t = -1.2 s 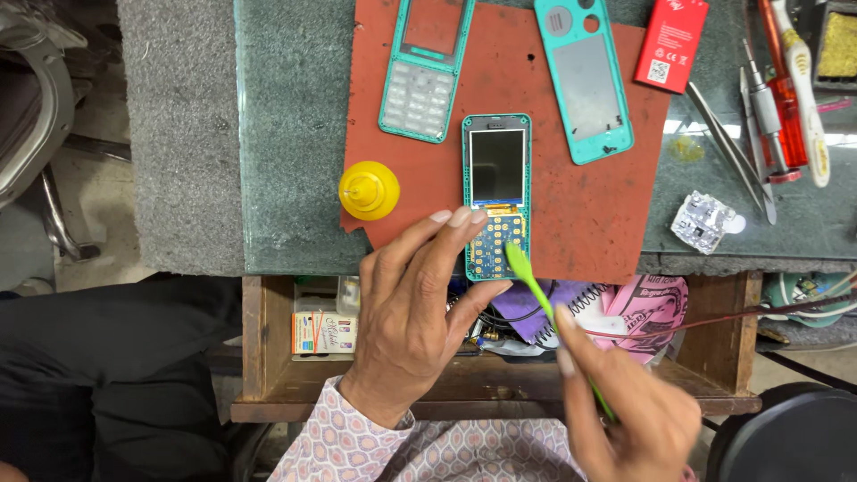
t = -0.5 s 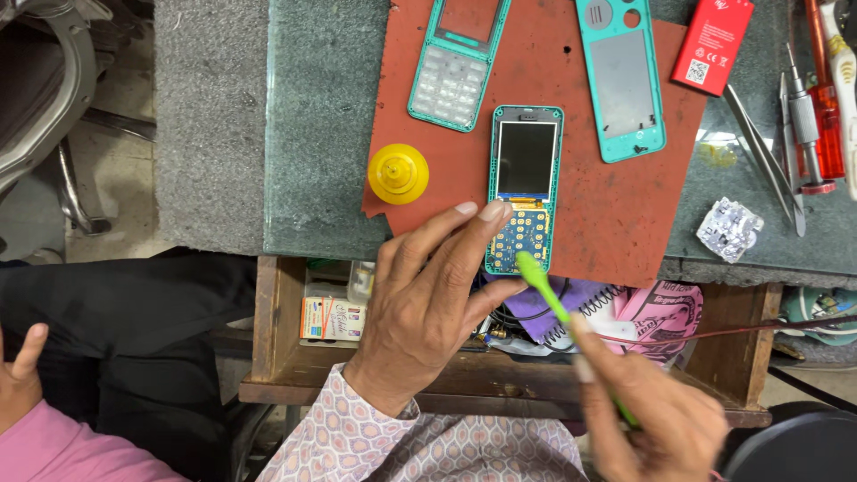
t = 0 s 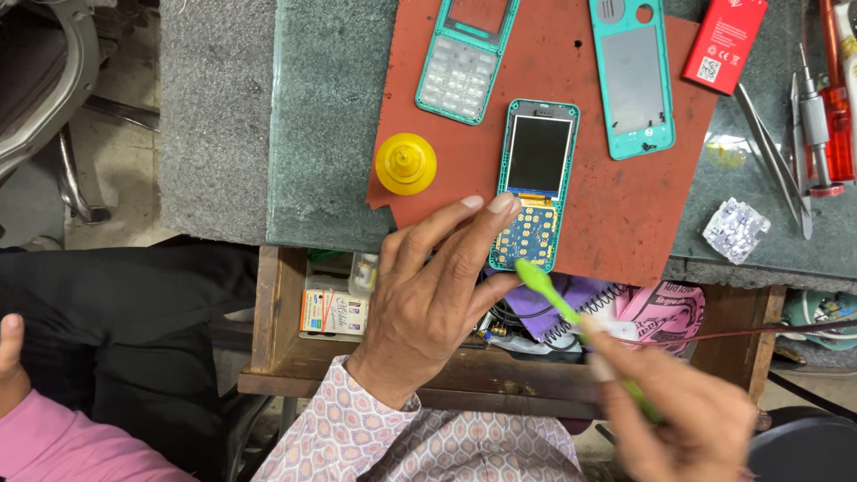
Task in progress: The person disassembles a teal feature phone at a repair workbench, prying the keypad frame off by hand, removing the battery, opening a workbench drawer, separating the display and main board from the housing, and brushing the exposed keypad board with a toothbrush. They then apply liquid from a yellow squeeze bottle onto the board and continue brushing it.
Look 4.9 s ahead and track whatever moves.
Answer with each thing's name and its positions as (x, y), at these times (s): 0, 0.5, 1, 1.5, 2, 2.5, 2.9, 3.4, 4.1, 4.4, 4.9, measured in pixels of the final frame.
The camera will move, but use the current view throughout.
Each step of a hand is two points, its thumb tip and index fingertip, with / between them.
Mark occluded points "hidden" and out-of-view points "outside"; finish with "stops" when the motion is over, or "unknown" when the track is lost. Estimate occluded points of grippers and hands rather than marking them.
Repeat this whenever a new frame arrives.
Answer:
green and purple toothbrush: (589, 337) (663, 203) (734, 123) stops
left hand: (518, 285)/(499, 207) (513, 275)/(494, 213) (509, 271)/(495, 234) (508, 274)/(506, 228) (508, 280)/(506, 232) (507, 281)/(507, 233) (506, 280)/(505, 232) (505, 278)/(505, 234) (500, 277)/(501, 234) (507, 281)/(503, 234) (508, 280)/(505, 235)
right hand: (614, 360)/(608, 313) (673, 235)/(688, 200) (671, 250)/(676, 230) (566, 292)/(532, 260) (567, 288)/(530, 256) (562, 291)/(531, 261) (564, 297)/(531, 261) (539, 291)/(529, 268) (530, 289)/(514, 264) (551, 284)/(533, 269) (540, 284)/(532, 262)

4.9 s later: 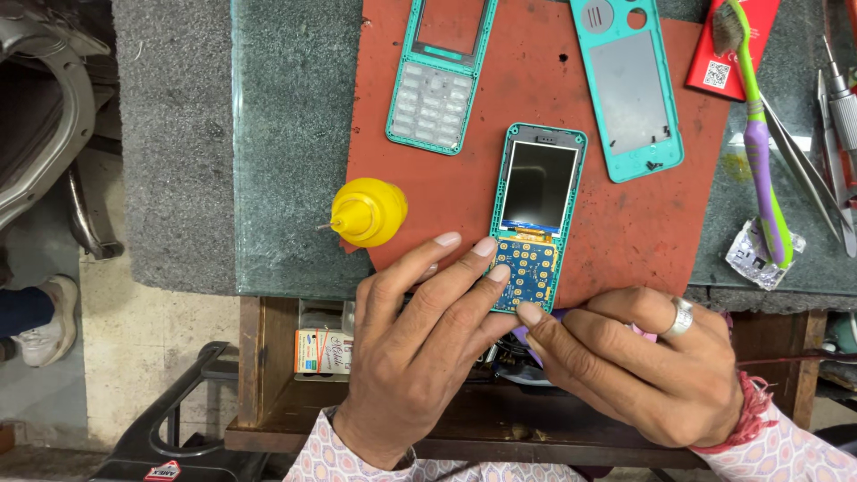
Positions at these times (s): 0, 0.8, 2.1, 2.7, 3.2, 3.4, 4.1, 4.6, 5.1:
yellow squeeze bottle: (367, 213) (367, 213) (367, 213) (259, 133) (403, 312) (435, 336) (454, 312) (447, 298) (443, 315)
teal phone body with screen and exposed keypad board: (536, 220) (534, 226) (553, 208) stops
left hand: (511, 318)/(502, 271) (501, 325)/(501, 259) (570, 325)/(534, 167) (286, 122)/(238, 78) (412, 334)/(383, 294) (435, 364)/(446, 330) (462, 349)/(499, 300) (454, 331)/(486, 284) (448, 346)/(478, 296)
right hand: (546, 322)/(534, 301) (509, 356)/(519, 310) (571, 338)/(586, 286) (569, 329)/(588, 279) (597, 335)/(628, 288) (664, 319)/(693, 286) (794, 301)/(819, 258) (729, 253)/(774, 218) (724, 223)/(758, 193)

